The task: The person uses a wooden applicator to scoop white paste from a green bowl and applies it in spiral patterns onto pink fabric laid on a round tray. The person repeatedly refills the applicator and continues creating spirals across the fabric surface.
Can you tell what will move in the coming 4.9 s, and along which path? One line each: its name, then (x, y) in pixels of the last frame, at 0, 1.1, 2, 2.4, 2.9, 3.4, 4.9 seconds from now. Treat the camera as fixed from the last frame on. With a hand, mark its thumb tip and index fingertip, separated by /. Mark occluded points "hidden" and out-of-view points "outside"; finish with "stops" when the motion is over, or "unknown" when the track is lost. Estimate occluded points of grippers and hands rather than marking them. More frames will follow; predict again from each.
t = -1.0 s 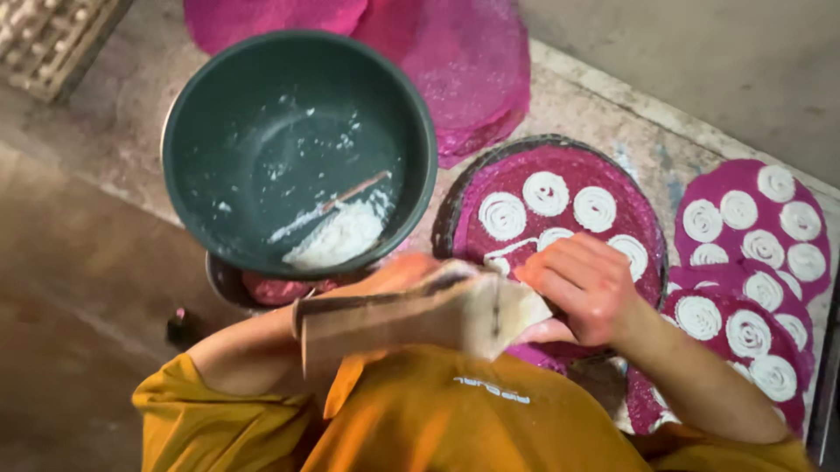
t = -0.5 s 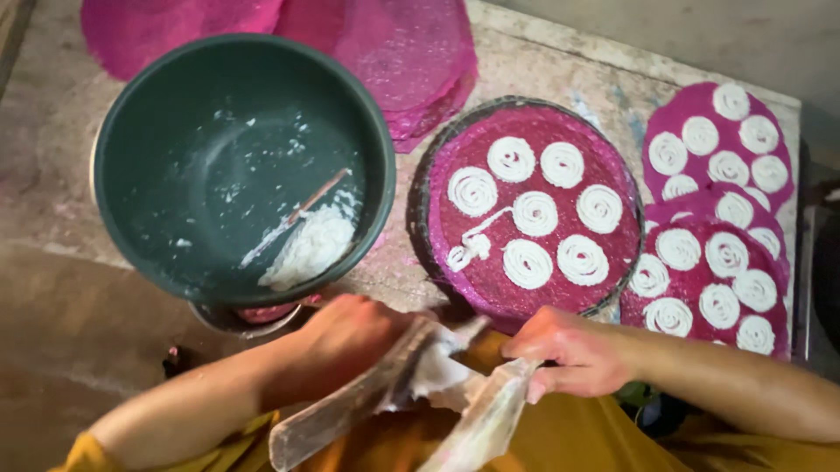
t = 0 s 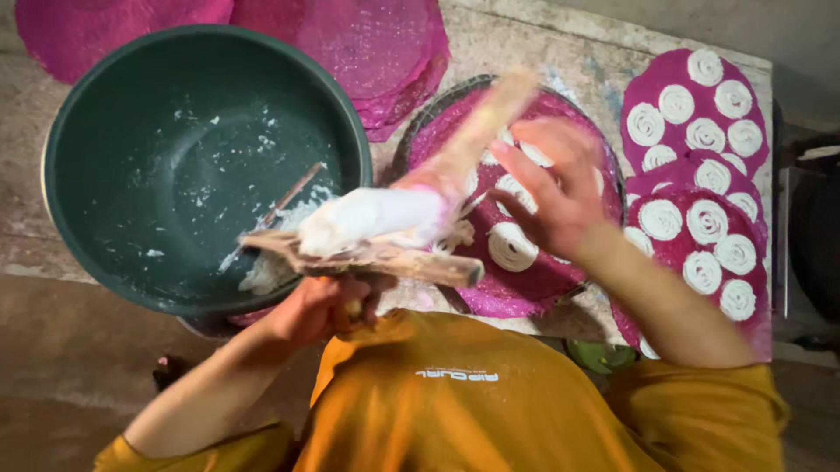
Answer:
wooden dough press: (387, 229) (316, 233) (383, 246) (404, 295) (521, 197) (536, 173) (528, 159)
small lump of white dough: (455, 236) (287, 241) (344, 282) hidden hidden hidden hidden
left hand: (344, 290)/(370, 278) (326, 234)/(291, 200) (373, 286)/(374, 256) (409, 310)/(410, 279) (510, 236)/(527, 191) (442, 89)/(468, 111) (412, 56)/(459, 85)
right hand: (487, 200)/(485, 172) (341, 240)/(320, 221) (450, 199)/(418, 132) (448, 318)/(435, 290) (608, 232)/(537, 238) (590, 197)/(579, 236) (586, 182)/(579, 217)

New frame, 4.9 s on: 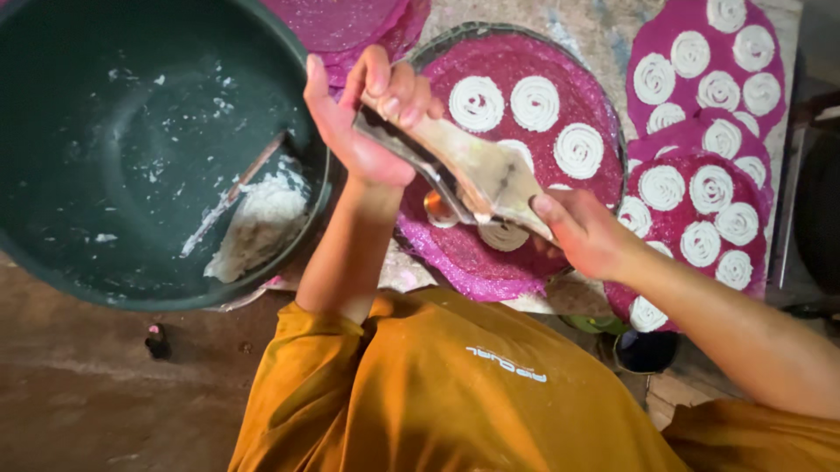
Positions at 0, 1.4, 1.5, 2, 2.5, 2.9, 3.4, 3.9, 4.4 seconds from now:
wooden dough press: (470, 177) (528, 150) (525, 146) (503, 144) (542, 123) (591, 175) (628, 203) (439, 57) (348, 81)
left hand: (310, 61)/(374, 95) (458, 137)/(475, 129) (466, 163)/(478, 139) (457, 168)/(467, 133) (435, 183)/(439, 161) (411, 223)/(413, 201) (391, 248)/(405, 221) (313, 296)/(315, 266) (43, 402)/outside
right hand: (542, 197)/(537, 231) (593, 184)/(578, 203) (589, 181)/(573, 199) (554, 178)/(544, 195) (582, 174)/(548, 183) (620, 239)/(565, 224) (641, 273)/(582, 248) (456, 124)/(465, 119) (400, 142)/(413, 111)

